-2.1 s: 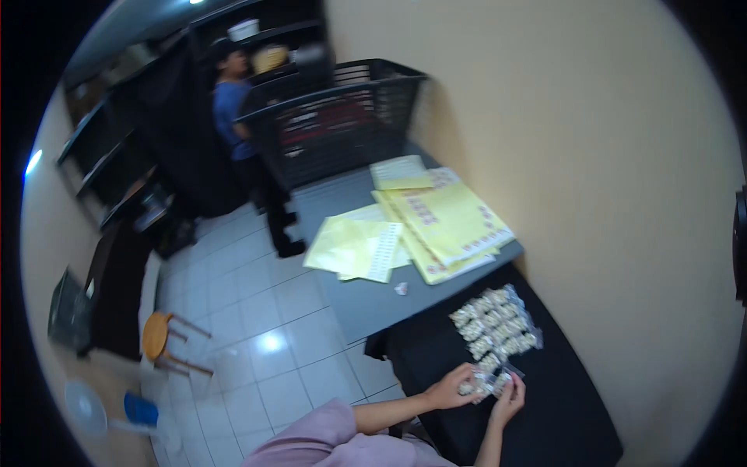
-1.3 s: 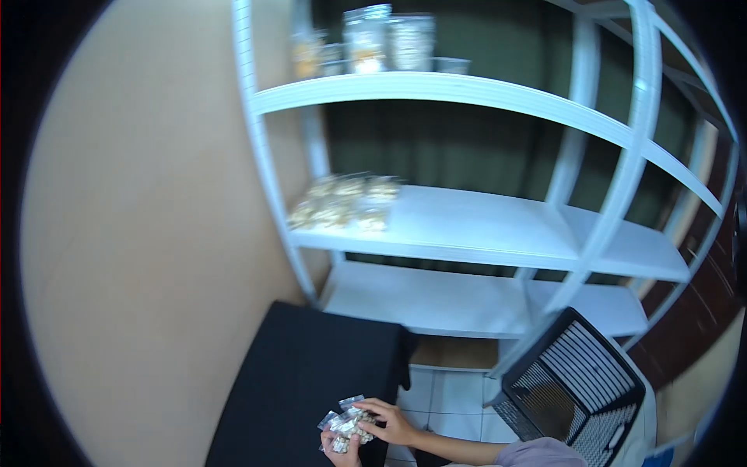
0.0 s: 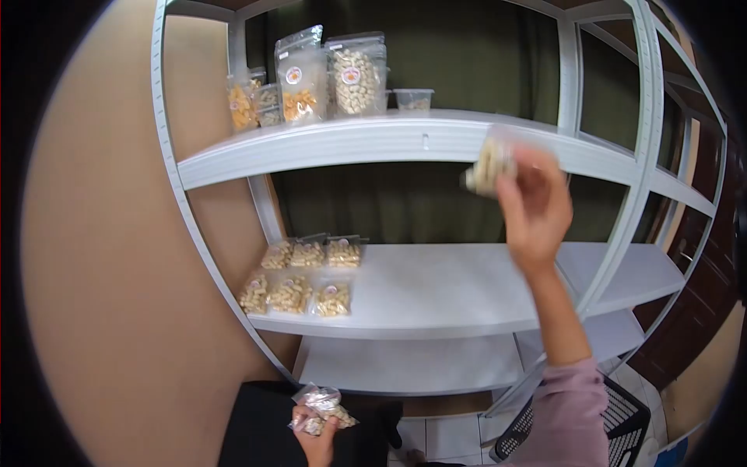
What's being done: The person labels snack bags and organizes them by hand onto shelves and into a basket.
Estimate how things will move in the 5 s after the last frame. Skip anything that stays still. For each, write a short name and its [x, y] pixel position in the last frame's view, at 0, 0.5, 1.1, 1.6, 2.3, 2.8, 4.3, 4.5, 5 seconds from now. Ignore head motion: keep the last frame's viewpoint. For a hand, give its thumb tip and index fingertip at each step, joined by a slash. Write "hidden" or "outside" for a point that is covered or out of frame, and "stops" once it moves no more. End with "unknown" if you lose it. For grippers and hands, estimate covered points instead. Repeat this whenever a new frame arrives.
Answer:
bunch of small white snack bags: [321, 413] [311, 341] [376, 63] [388, 55] [386, 62] [364, 63] stops
small bag of white snacks: [490, 163] [414, 83] [421, 92] [406, 106] [406, 100] [406, 100] [405, 109] [410, 110] [404, 95]
left hand: [332, 418]/[309, 414] [329, 348]/[305, 340] [398, 73]/[370, 68] [399, 50]/[389, 50] [399, 53]/[392, 54] [377, 43]/[375, 54] [383, 65]/[355, 53] [384, 68]/[363, 57] [385, 69]/[355, 58]
right hand: [495, 183]/[509, 153] [417, 88]/[417, 76] [415, 80]/[416, 82] [413, 94]/[410, 90] [404, 76]/[405, 85] [404, 41]/[395, 45] [393, 99]/[420, 111] [394, 106]/[416, 116] [399, 98]/[412, 98]

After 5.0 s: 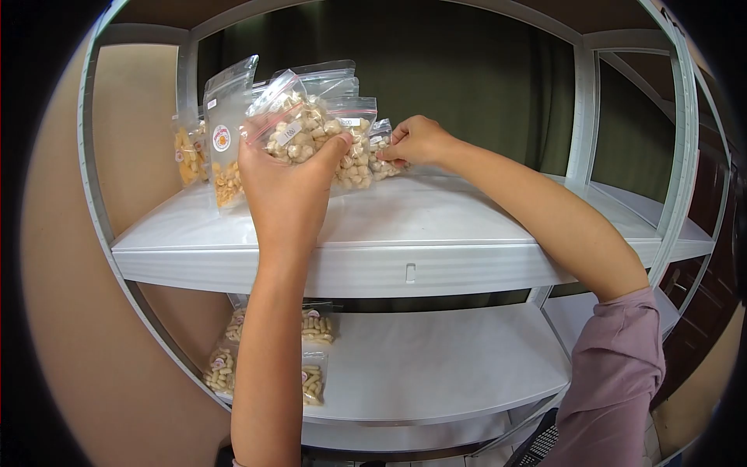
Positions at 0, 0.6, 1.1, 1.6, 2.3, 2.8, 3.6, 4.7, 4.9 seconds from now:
bunch of small white snack bags: [313, 134] [315, 135] [319, 137] [320, 138] [322, 138] [323, 137] [301, 126] [328, 145] [323, 145]
small bag of white snacks: hidden hidden hidden hidden hidden hidden [371, 147] [379, 173] [379, 173]
left hand: [348, 137]/[301, 114] [352, 137]/[306, 113] [351, 138]/[308, 114] [354, 140]/[314, 116] [356, 142]/[313, 116] [356, 144]/[313, 117] [351, 134]/[308, 113] [381, 159]/[341, 129] [382, 159]/[348, 135]
right hand: [376, 158]/[393, 158] [375, 158]/[399, 150] [378, 162]/[389, 150] [382, 146]/[389, 147] [379, 137]/[389, 144] [384, 138]/[389, 138] [374, 128]/[372, 132] [359, 100]/[350, 105] [370, 116]/[359, 112]

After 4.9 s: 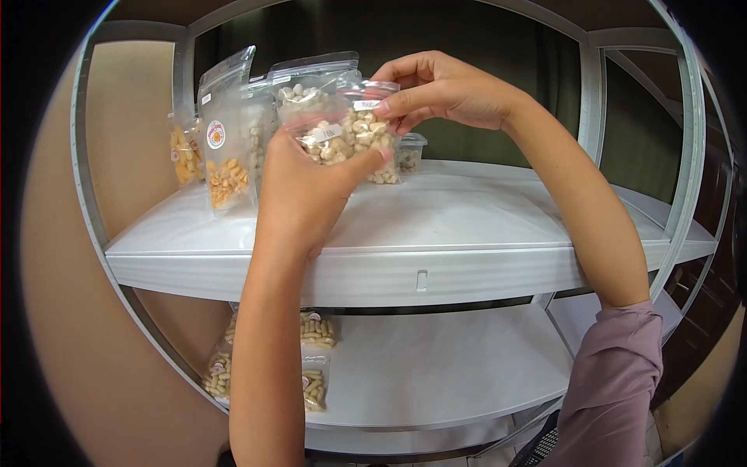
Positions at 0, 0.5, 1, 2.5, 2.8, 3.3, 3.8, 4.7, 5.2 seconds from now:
bunch of small white snack bags: [324, 140] [306, 144] [352, 136] [380, 167] stops
small bag of white snacks: [371, 123] [381, 159] [383, 174] hidden hidden hidden hidden hidden hidden
left hand: [390, 156]/[351, 130] [297, 104]/[299, 109] [369, 126]/[353, 125] [372, 161]/[335, 141] [371, 166]/[344, 157] [373, 166]/[352, 154] [368, 167]/[356, 145] [362, 176]/[356, 153] [368, 171]/[364, 152]
right hand: [377, 109]/[363, 105] [383, 147]/[382, 136] [391, 156]/[385, 128] [396, 170]/[393, 132] [394, 175]/[391, 130] [398, 178]/[389, 132] [396, 160]/[393, 139] [396, 144]/[388, 131] [402, 150]/[394, 129]

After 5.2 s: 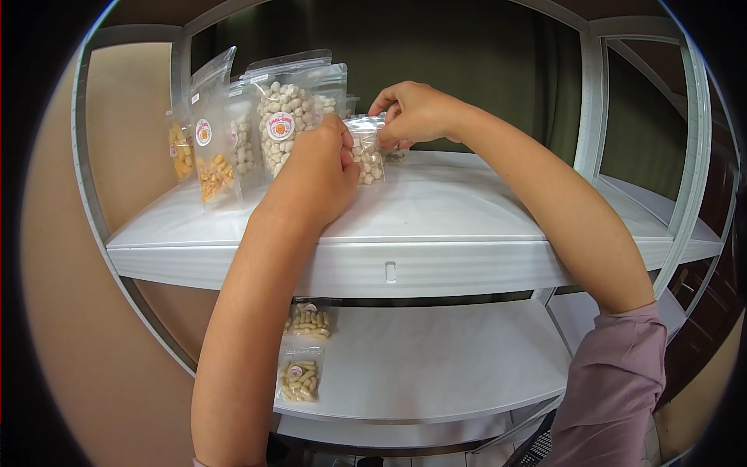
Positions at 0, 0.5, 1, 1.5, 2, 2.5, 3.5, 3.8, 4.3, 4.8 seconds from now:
bunch of small white snack bags: hidden hidden hidden hidden hidden hidden outside outside [241, 389] [290, 134]
small bag of white snacks: hidden hidden hidden hidden hidden hidden hidden hidden [613, 377] [358, 149]
left hand: [348, 162]/[344, 144] [351, 141]/[332, 134] [316, 187]/[294, 183] unknown
right hand: [386, 141]/[380, 120] [415, 119]/[402, 101] [410, 35]/[401, 16] [197, 394]/[175, 394] unknown

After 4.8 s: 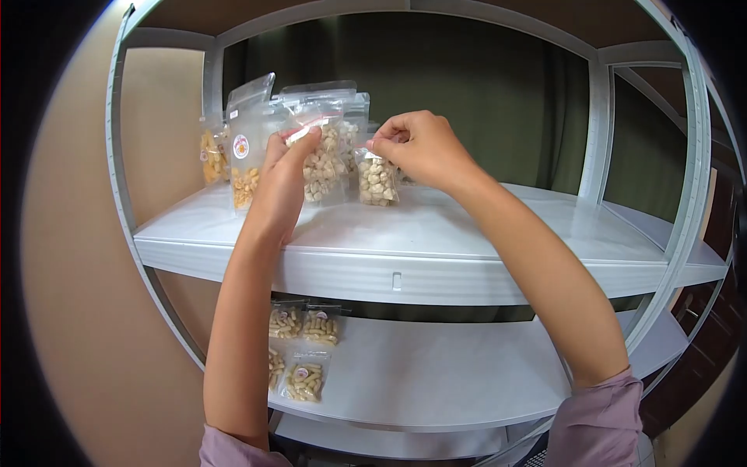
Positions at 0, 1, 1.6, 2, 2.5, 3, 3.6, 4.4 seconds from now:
bunch of small white snack bags: [320, 158] [342, 166] [349, 174] [354, 178] [366, 189] [369, 190] [370, 190] [375, 195]
left hand: [310, 127]/[312, 129] [317, 153]/[332, 164] [326, 160]/[349, 142] [320, 156]/[333, 159] [351, 187]/[352, 179] [362, 193]/[347, 157] [362, 196]/[339, 143] [367, 202]/[346, 137]
right hand: [372, 147]/[381, 149] [384, 112]/[386, 107] [365, 146]/[362, 144] [380, 162]/[375, 159] [395, 167]/[389, 152] [397, 172]/[388, 158] [395, 185]/[387, 153] [398, 190]/[386, 154]

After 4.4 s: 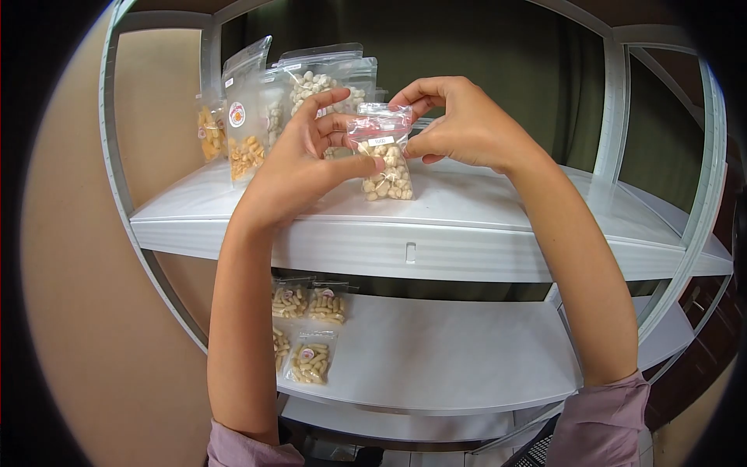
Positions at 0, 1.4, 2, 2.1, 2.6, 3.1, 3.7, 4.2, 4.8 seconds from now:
left hand: [376, 166]/[352, 97] [363, 165]/[352, 97] [345, 103]/[306, 69] [340, 107]/[298, 69] [338, 365]/[282, 356] outside unknown
right hand: [410, 153]/[396, 115] [387, 166]/[391, 102] [359, 92]/[408, 37] [370, 99]/[405, 40] [349, 405]/[349, 402] outside unknown

